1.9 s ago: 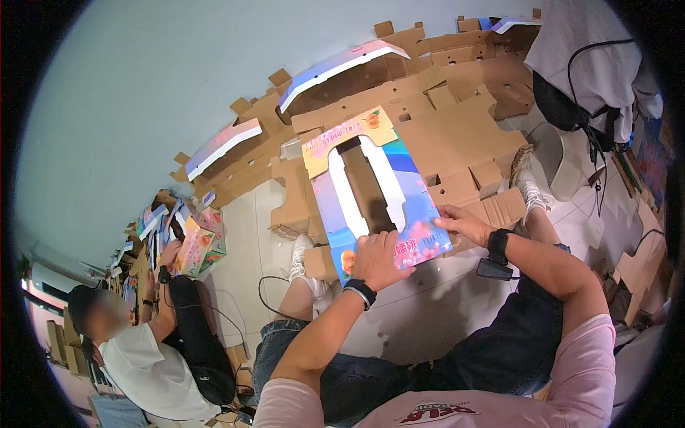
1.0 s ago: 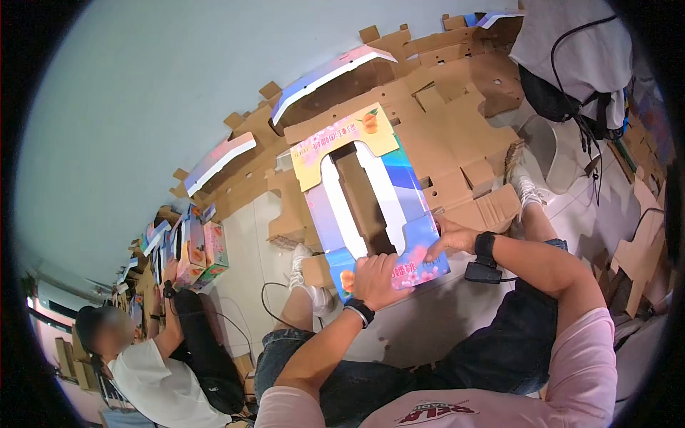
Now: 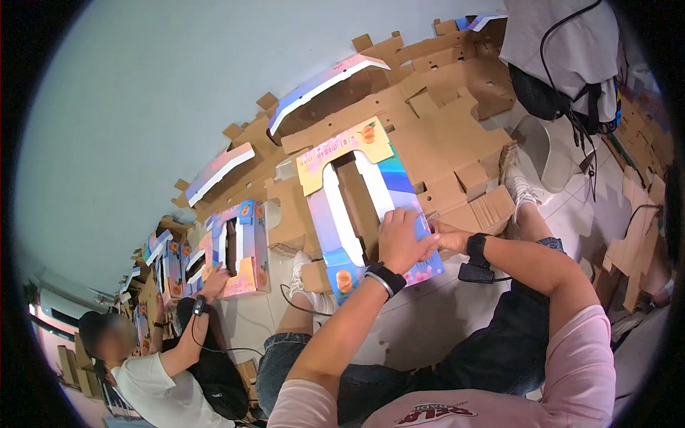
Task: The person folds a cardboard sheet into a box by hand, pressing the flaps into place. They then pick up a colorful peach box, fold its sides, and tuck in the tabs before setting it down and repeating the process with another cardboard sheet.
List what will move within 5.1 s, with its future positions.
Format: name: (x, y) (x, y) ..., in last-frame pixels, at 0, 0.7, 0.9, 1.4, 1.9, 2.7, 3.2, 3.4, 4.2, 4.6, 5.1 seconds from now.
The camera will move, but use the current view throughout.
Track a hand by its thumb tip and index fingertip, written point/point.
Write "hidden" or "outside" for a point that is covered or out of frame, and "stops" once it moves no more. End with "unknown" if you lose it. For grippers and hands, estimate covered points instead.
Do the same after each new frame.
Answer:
colorful cardboard peach box: (366, 209) (365, 220) (365, 220) (367, 220) (365, 218) (365, 221) (362, 220) (363, 226) (362, 226) (366, 215) (358, 225)
left hand: (434, 237)/(418, 212) (429, 231)/(411, 222) (427, 229)/(410, 221) (433, 237)/(413, 224) (433, 240)/(416, 232) (433, 242)/(416, 233) (427, 238)/(421, 224) (399, 248)/(392, 218) (341, 283)/(350, 288) (335, 268)/(340, 265) (342, 283)/(331, 260)
right hand: (421, 256)/(416, 244) (421, 262)/(416, 251) (425, 269)/(426, 250) (421, 271)/(419, 247) (425, 276)/(416, 251) (423, 279)/(417, 262) (428, 273)/(419, 257) (427, 268)/(418, 252) (431, 260)/(423, 251) (433, 259)/(429, 246) (423, 263)/(421, 248)

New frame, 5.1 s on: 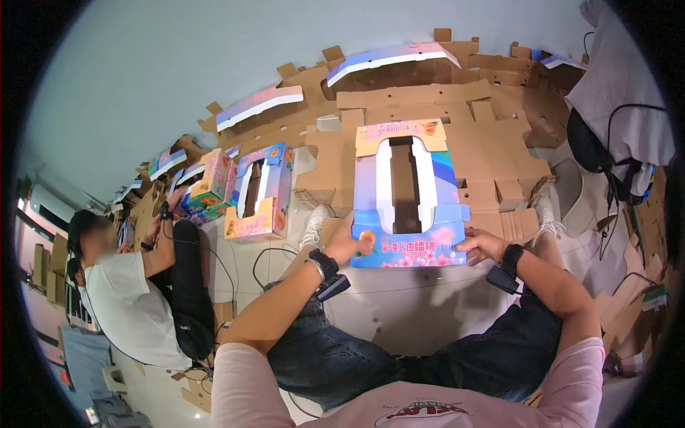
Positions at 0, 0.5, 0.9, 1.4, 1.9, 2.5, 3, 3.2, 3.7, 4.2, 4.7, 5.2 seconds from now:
colorful cardboard peach box: (406, 193) (407, 191) (407, 192) (408, 192) (415, 174) (426, 188) (433, 187) (431, 187) (427, 190) (406, 190) (419, 188) (425, 187)
left hand: (372, 244)/(365, 219) (373, 245)/(366, 216) (377, 245)/(357, 214) (372, 240)/(373, 247) (371, 205)/(361, 186) (397, 240)/(378, 192) (397, 246)/(387, 194) (391, 246)/(386, 191) (389, 238)/(378, 185) (345, 209)/(353, 202) (363, 225)/(366, 210) (374, 230)/(376, 223)
right hand: (457, 248)/(453, 235) (459, 247)/(453, 235) (459, 247)/(453, 234) (466, 244)/(459, 235) (460, 186)/(456, 176) (414, 209)/(426, 204) (417, 215)/(425, 219) (415, 226)/(423, 224) (428, 209)/(432, 200) (454, 218)/(453, 214) (481, 202)/(486, 202) (465, 200)/(457, 210)

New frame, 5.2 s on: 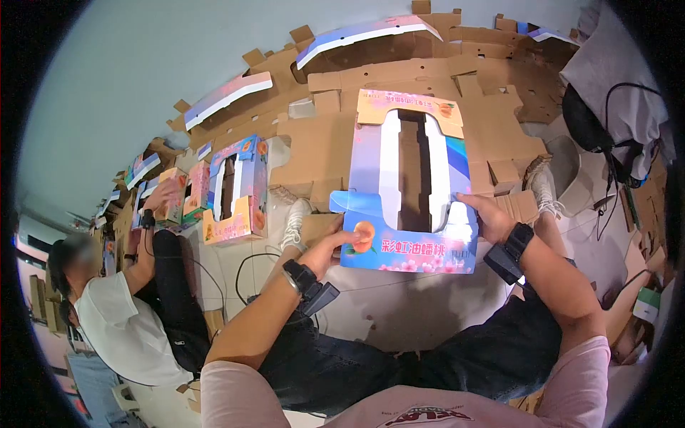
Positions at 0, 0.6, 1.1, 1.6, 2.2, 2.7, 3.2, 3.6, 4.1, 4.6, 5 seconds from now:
colorful cardboard peach box: (412, 179) (412, 180) (414, 187) (416, 194) (417, 179) (368, 153) (414, 156) (444, 211) (462, 215) (464, 200) (442, 227)
left hand: (357, 235)/(360, 222) (350, 232)/(356, 220) (355, 234)/(362, 235) (369, 240)/(373, 236) (338, 224)/(351, 216) (315, 200)/(321, 191) (336, 238)/(300, 170) (348, 263)/(354, 190) (358, 271)/(375, 199) (309, 234)/(350, 146) (149, 144)/(150, 120)
right hand: (459, 192)/(450, 201) (458, 198)/(452, 201) (454, 310)/(425, 261) (429, 363)/(408, 340) (431, 335)/(409, 296) (427, 289)/(415, 228) (533, 145)/(576, 83) (551, 210)/(538, 146) (557, 211)/(548, 150) (567, 230)/(589, 166) (553, 264)/(551, 194)

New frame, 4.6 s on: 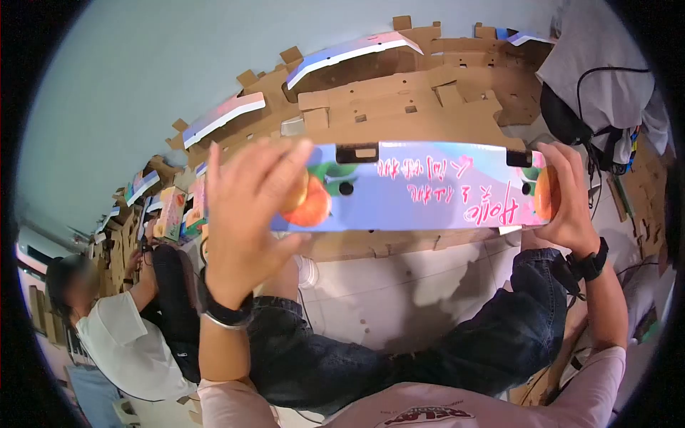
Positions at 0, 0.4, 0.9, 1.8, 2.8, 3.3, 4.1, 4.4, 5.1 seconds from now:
colorful cardboard peach box: (417, 187) (418, 224) (455, 184) (393, 181) (392, 184) (383, 187) (381, 181) (375, 179) (362, 179)
left hand: (292, 223)/(315, 148) (161, 154)/(161, 134) (197, 191)/(196, 179) (446, 210)/(422, 186) (405, 207)/(393, 173) (329, 224)/(342, 223) (340, 226)/(333, 205) (338, 224)/(334, 201) (336, 236)/(309, 188)
right hand: (534, 213)/(545, 149) (528, 249)/(517, 183) (533, 206)/(522, 202) (431, 261)/(439, 221) (447, 241)/(454, 213) (448, 221)/(432, 222) (427, 236)/(426, 233) (441, 228)/(450, 222) (416, 240)/(419, 223)

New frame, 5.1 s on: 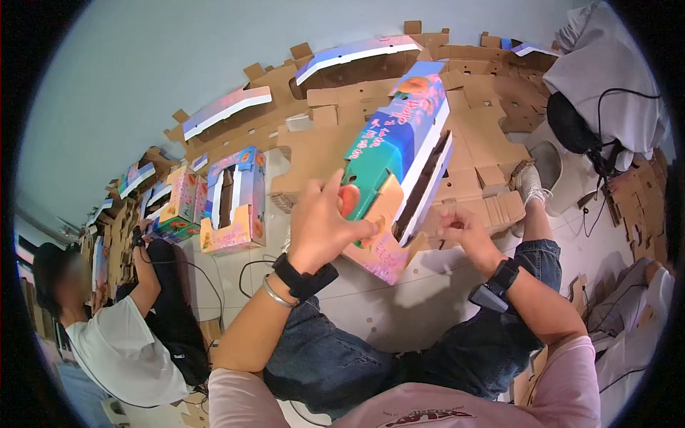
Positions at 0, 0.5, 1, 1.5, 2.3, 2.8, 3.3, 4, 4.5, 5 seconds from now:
colorful cardboard peach box: (398, 173) (419, 168) (429, 171) (423, 173) (403, 180) (413, 178) (406, 186) (401, 184) stops
left hand: (371, 228)/(341, 179) (400, 245)/(373, 176) (408, 252)/(393, 184) (403, 249)/(378, 178) (355, 208)/(367, 207) (378, 223)/(371, 214) (318, 185)/(351, 193) (368, 233)/(364, 196) (341, 230)/(338, 197) (328, 217)/(309, 184)
right hand: (438, 236)/(439, 220) (428, 207)/(429, 195) (417, 228)/(425, 221) (423, 239)/(429, 208) (475, 193)/(478, 190) (470, 211)/(461, 203) (462, 214)/(457, 210) (459, 214)/(454, 214) (476, 236)/(471, 227) (471, 221)/(477, 191)

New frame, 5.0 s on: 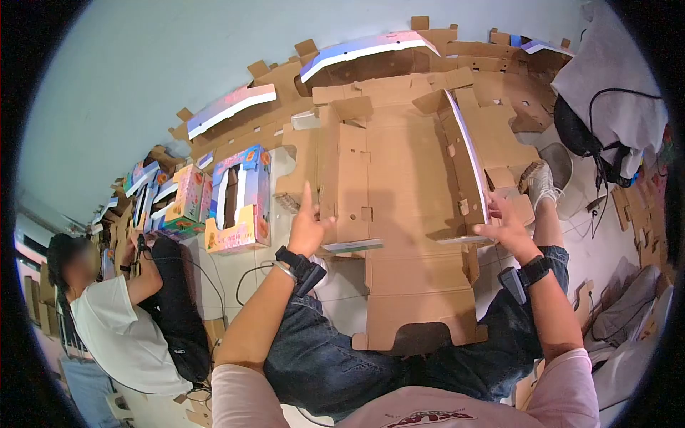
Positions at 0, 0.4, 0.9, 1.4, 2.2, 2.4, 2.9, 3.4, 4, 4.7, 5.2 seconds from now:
colorful cardboard peach box: (405, 187) (409, 182) (400, 126) (418, 150) (392, 146) (392, 144) (410, 147) (413, 144) (420, 148) (412, 143) (405, 143)
left hand: (330, 219)/(310, 185) (327, 218)/(331, 199) (291, 193)/(289, 171) (363, 220)/(348, 192) (303, 193)/(305, 202) (258, 196)/(275, 202) (312, 214)/(305, 214) (321, 197)/(329, 203) (363, 215)/(363, 209) (329, 227)/(332, 225) (332, 237)/(335, 240)
right hand: (478, 226)/(485, 193) (512, 215)/(504, 200) (592, 90)/(572, 65) (531, 199)/(524, 200) (457, 231)/(453, 224) (485, 233)/(485, 227) (525, 209)/(521, 198) (540, 209)/(533, 204) (528, 205)/(517, 204) (501, 211)/(491, 211) (498, 213)/(501, 199)

